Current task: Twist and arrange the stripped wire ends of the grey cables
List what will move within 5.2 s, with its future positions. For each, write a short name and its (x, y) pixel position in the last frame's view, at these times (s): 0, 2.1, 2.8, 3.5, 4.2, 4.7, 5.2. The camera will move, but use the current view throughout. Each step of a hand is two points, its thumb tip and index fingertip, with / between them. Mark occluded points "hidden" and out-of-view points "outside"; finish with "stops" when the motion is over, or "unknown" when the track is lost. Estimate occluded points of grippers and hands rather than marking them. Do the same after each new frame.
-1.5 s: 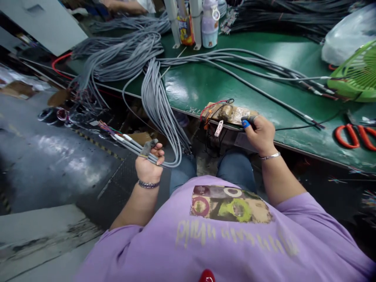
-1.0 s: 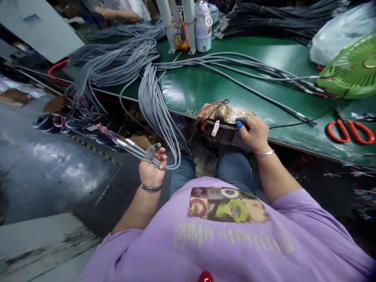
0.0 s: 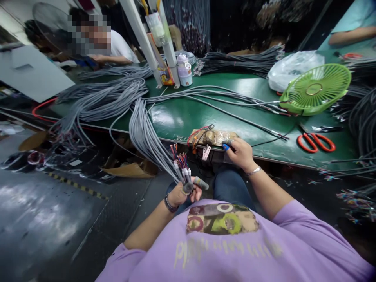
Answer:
right hand: (225, 146)/(228, 149) (208, 171)/(207, 170) (204, 173)/(207, 177) (202, 176)/(205, 177) (201, 173)/(205, 175) (204, 170)/(206, 172) (204, 173)/(201, 172)

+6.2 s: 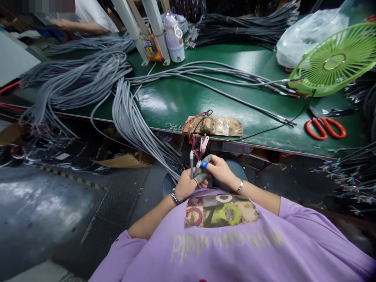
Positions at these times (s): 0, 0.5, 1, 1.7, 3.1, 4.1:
left hand: (209, 175)/(206, 180) (204, 170)/(205, 178) (204, 169)/(203, 175) (205, 160)/(204, 164) (208, 167)/(205, 174) (203, 169)/(203, 176)
right hand: (201, 164)/(205, 165) (201, 169)/(203, 161) (205, 162)/(206, 157) (207, 136)/(201, 144) (203, 163)/(206, 164) (200, 166)/(203, 166)

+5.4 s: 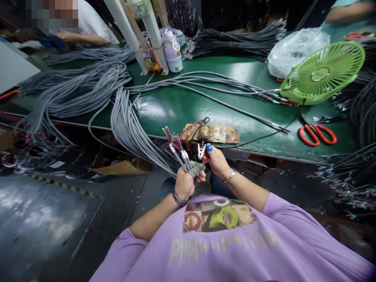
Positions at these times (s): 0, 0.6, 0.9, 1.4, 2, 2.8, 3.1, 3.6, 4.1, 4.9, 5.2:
left hand: (202, 165)/(203, 170) (203, 166)/(203, 172) (200, 168)/(201, 173) (199, 165)/(200, 170) (200, 164)/(201, 170) (209, 180)/(205, 182) (206, 177)/(205, 181) (205, 175)/(204, 180) (202, 172)/(202, 175) (205, 177)/(202, 179) (205, 175)/(203, 179)
right hand: (207, 144)/(202, 154) (209, 140)/(199, 151) (204, 145)/(198, 150) (205, 140)/(198, 151) (206, 140)/(197, 150) (203, 175)/(205, 175) (203, 172)/(206, 174) (203, 171)/(206, 172) (211, 160)/(207, 169) (199, 175)/(203, 174) (201, 171)/(204, 172)

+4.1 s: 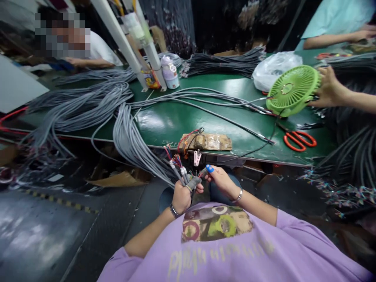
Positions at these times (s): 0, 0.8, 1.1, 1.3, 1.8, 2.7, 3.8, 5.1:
right hand: (206, 166)/(203, 175) (195, 181)/(199, 181) (197, 178)/(200, 178) (201, 170)/(203, 171) (197, 177)/(198, 173) (203, 170)/(204, 165) (203, 158)/(201, 168) (199, 152)/(194, 159)

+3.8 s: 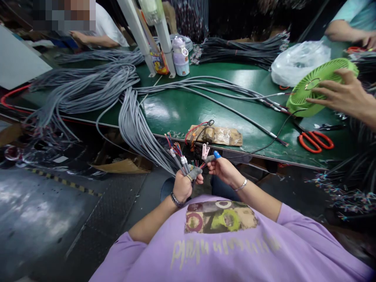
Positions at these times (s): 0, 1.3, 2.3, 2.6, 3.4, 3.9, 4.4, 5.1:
bunch of grey cables with stripped coloured ends: (139, 135) (140, 133) (142, 131) (148, 127) (146, 132) (141, 133) stops
left hand: (201, 168)/(200, 173) (204, 166)/(204, 171) (205, 167)/(204, 172) (207, 176)/(205, 179) (206, 169)/(206, 173) (205, 172)/(206, 178) (200, 167)/(202, 172) (205, 164)/(207, 169)
right hand: (212, 152)/(208, 161) (208, 145)/(202, 152) (213, 145)/(202, 155) (204, 170)/(203, 170) (210, 167)/(205, 168) (201, 168)/(204, 169) (206, 161)/(206, 166) (209, 143)/(202, 153)

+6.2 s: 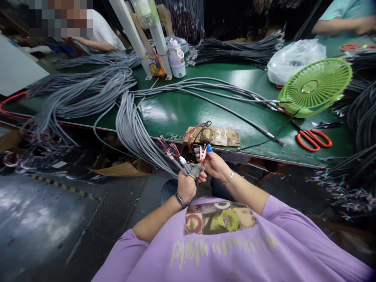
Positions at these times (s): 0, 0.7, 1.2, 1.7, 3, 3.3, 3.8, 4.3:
bunch of grey cables with stripped coloured ends: (136, 136) (137, 138) (136, 139) (135, 139) (142, 132) (141, 135) (140, 131) (141, 130)
left hand: (200, 164)/(203, 170) (203, 172)/(205, 178) (200, 171)/(203, 176) (200, 168)/(202, 171) (205, 175)/(205, 179) (202, 171)/(201, 174) (199, 171)/(199, 172) (198, 172)/(198, 173)
right hand: (210, 144)/(197, 155) (203, 167)/(204, 170) (200, 168)/(204, 170) (208, 148)/(203, 158) (204, 172)/(204, 171) (204, 169)/(205, 170) (274, 125)/(276, 127) (295, 114)/(302, 117)

